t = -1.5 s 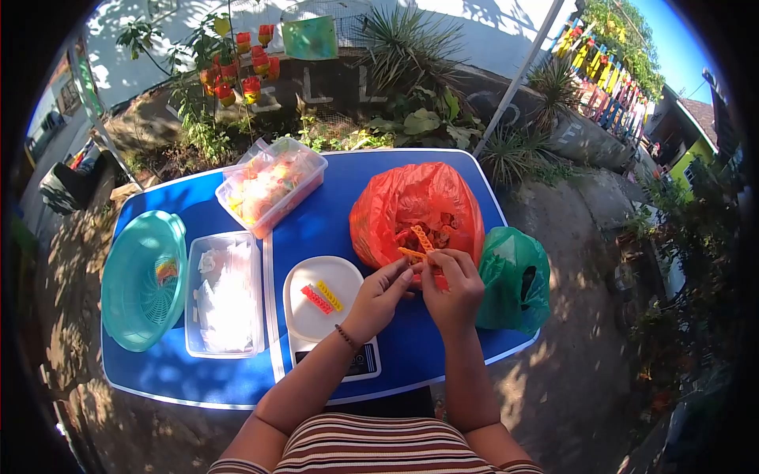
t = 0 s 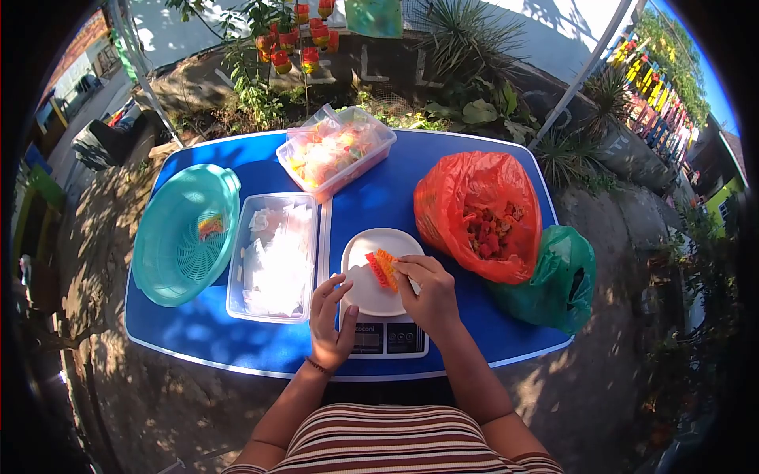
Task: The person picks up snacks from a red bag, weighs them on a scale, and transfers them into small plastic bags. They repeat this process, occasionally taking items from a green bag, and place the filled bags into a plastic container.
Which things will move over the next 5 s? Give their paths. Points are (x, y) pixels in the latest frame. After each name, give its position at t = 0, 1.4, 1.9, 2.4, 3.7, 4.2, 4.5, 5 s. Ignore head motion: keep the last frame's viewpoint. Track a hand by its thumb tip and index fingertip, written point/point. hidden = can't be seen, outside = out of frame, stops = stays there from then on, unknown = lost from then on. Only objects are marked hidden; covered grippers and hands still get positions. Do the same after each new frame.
orange lattice snack stick: (387, 264) (386, 280) stops
small clear plastic bag: hidden hidden hidden hidden (372, 334) (372, 333) (384, 309) (381, 325)
left hand: (353, 306)/(349, 282) (337, 308)/(333, 278) (356, 319)/(357, 301) (344, 310)/(344, 300) (377, 322)/(377, 317) (382, 325)/(367, 304) (389, 332)/(376, 313) (372, 323)/(376, 314)
right hand: (400, 273)/(396, 263) (417, 280)/(413, 272) (414, 308)/(411, 301) (400, 313)/(398, 306) (380, 324)/(381, 313) (392, 332)/(397, 327) (387, 325)/(396, 322) (381, 339)/(387, 332)

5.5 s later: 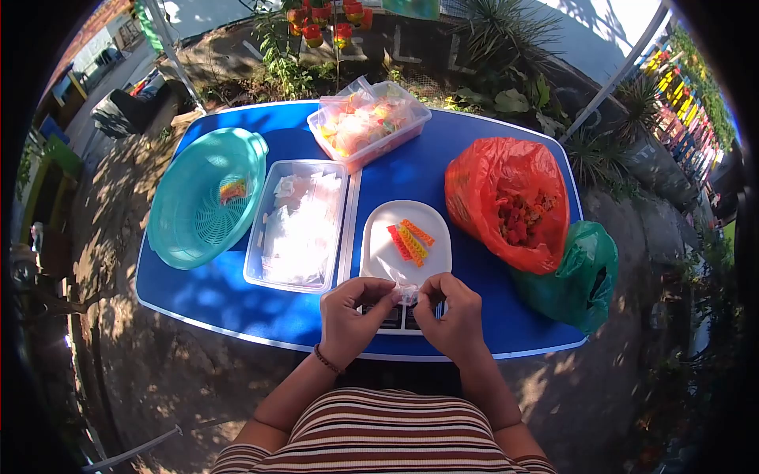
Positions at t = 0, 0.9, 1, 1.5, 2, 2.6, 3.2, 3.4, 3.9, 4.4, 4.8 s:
red lattice snack stick: (398, 242) (398, 242) (398, 242) (398, 242) (398, 242) (398, 242) (409, 230) (432, 237) (416, 264) (428, 267) hidden
yellow lattice snack stick: (413, 243) (413, 243) (413, 243) (413, 243) (413, 243) (413, 243) (411, 255) (412, 266) (399, 288) (401, 291) (395, 288)
orange lattice snack stick: (415, 256) (415, 256) (415, 256) (416, 242) (405, 280) hidden hidden hidden hidden hidden hidden
small clear plastic bag: (406, 295) (397, 310) (396, 309) (391, 307) (398, 309) (392, 302) (389, 301) (398, 303) (402, 311) (406, 311) (399, 312)
left hand: (397, 298)/(389, 280) (401, 312)/(404, 296) (402, 305)/(406, 292) (399, 297)/(400, 290) (412, 305)/(405, 296) (399, 292)/(401, 288) (395, 289)/(394, 280) (407, 299)/(402, 284) (410, 312)/(410, 298) (414, 315)/(414, 299) (410, 308)/(410, 298)
right hand: (417, 298)/(424, 291) (425, 275)/(425, 264) (421, 256)/(422, 243) (408, 248)/(412, 227) (414, 281)/(424, 257) (413, 267)/(407, 256) (409, 240)/(414, 217) (430, 243)/(438, 218) (413, 267)/(415, 241) (430, 267)/(442, 248) (406, 291)/(415, 269)

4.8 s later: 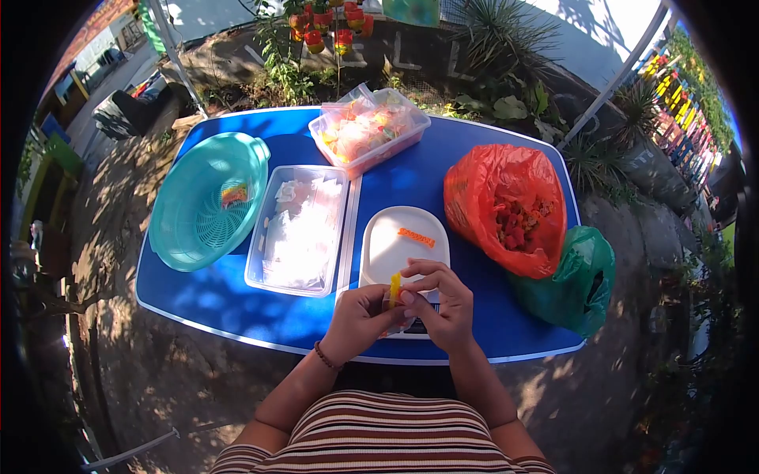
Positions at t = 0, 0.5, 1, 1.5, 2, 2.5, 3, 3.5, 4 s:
yellow lattice snack stick: (395, 290) (392, 294) (383, 292) (389, 307) (396, 323) (391, 322) hidden hidden hidden
orange lattice snack stick: (416, 237) (414, 236) (415, 248) (414, 300) (415, 287) (401, 309) hidden hidden hidden
small clear plastic bag: (398, 315) (398, 306) (389, 303) (403, 311) (406, 315) (402, 319) (405, 319) (407, 307) (409, 307)
left hand: (409, 312)/(409, 302) (403, 299)/(406, 290) (396, 297)/(395, 286) (411, 316)/(412, 302) (402, 302)/(417, 288) (392, 291)/(416, 290) (401, 299)/(415, 287) (399, 299)/(399, 291) (407, 301)/(407, 293)
right hand: (405, 295)/(414, 274) (420, 264)/(417, 250) (423, 257)/(424, 250) (430, 292)/(429, 283) (424, 281)/(430, 274) (409, 298)/(414, 293) (412, 310)/(415, 301) (426, 298)/(429, 292) (424, 304)/(426, 299)

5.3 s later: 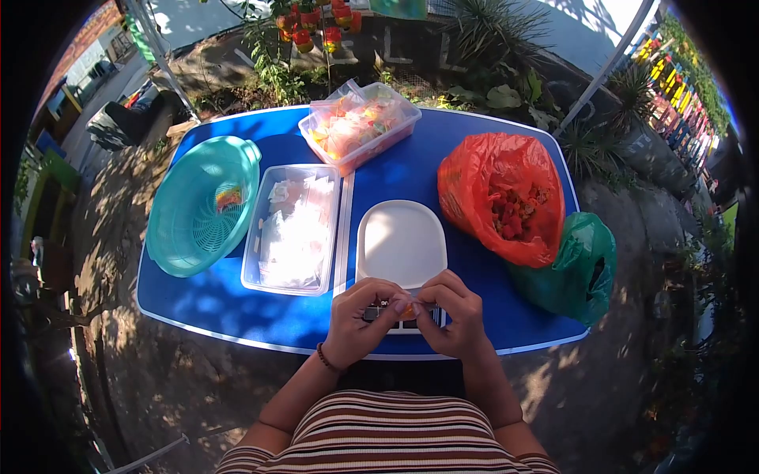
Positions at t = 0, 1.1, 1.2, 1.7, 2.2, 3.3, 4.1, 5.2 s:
small clear plastic bag: (407, 309) (362, 297) (341, 294) (273, 294) (232, 204) (216, 229) stops
left hand: (401, 305)/(399, 299) (353, 310)/(344, 290) (325, 313)/(313, 289) (241, 315)/(230, 301) (214, 237)/(202, 220) (480, 272)/(493, 255) (495, 244)/(496, 202) (467, 209)/(461, 200)
right hand: (417, 307)/(420, 302) (363, 303)/(362, 295) (336, 301)/(332, 293) (248, 303)/(237, 291) (232, 240)/(212, 211) (490, 280)/(499, 258) (508, 242)/(522, 216) (491, 209)/(494, 193)

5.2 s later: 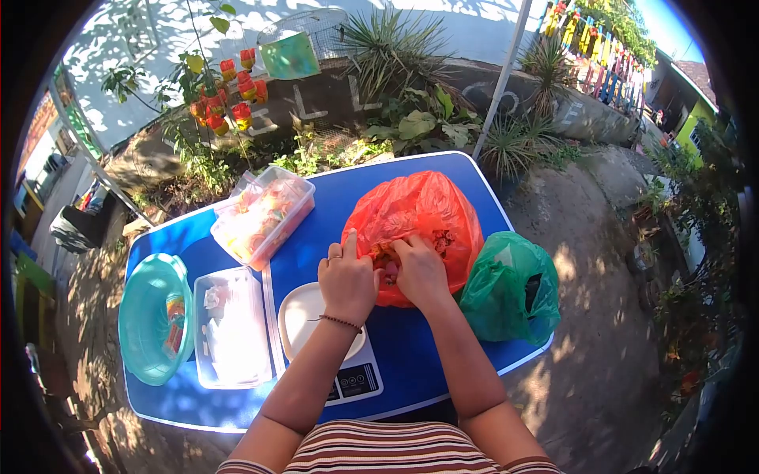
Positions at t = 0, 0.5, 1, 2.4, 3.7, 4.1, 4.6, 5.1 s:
bunch of yellow lattice snack sticks: hidden (385, 242) (403, 253) (311, 331) stops
left hand: (370, 274)/(362, 268) (364, 281)/(354, 242) (393, 271)/(388, 251) (297, 333)/(297, 324) (302, 327)/(302, 318) (299, 321)/(298, 315) (303, 325)/(295, 318) (340, 323)/(334, 306)
right hand: (395, 266)/(395, 249) (389, 267)/(379, 254) (406, 263)/(421, 261) (318, 311)/(318, 303) (311, 324)/(311, 318) (316, 319)/(313, 310) (329, 324)/(327, 315) (396, 276)/(393, 267)

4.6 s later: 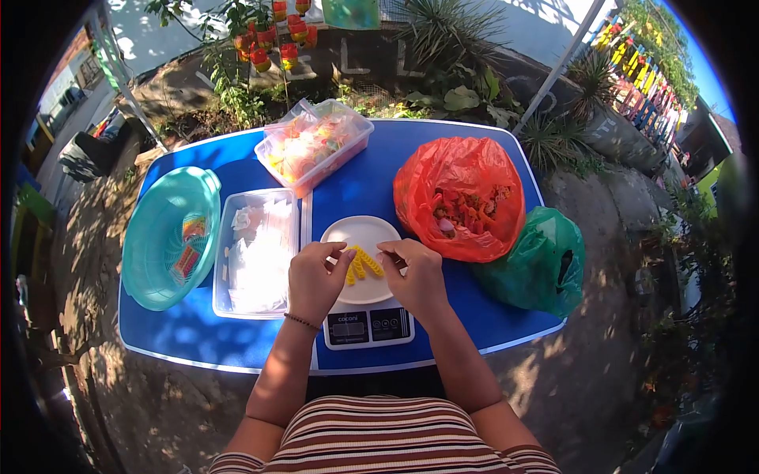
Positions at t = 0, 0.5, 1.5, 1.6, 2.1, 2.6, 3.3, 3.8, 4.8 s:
pinkish-red lattice snack stick: hidden hidden (459, 205) (452, 210) (363, 268) stops
left hand: (353, 253)/(343, 247) (399, 255)/(395, 237) (442, 266)/(439, 234) (433, 260)/(429, 229) (342, 287)/(336, 262) (335, 298)/(332, 277) (344, 309)/(348, 291) (318, 325)/(344, 306) (312, 311)/(314, 291)
right hand: (384, 255)/(383, 246) (457, 220)/(456, 210) (469, 219)/(474, 216) (466, 223)/(470, 219) (377, 282)/(377, 278) (383, 278)/(383, 273) (385, 297)/(386, 291) (389, 301)/(389, 296) (347, 304)/(344, 295)

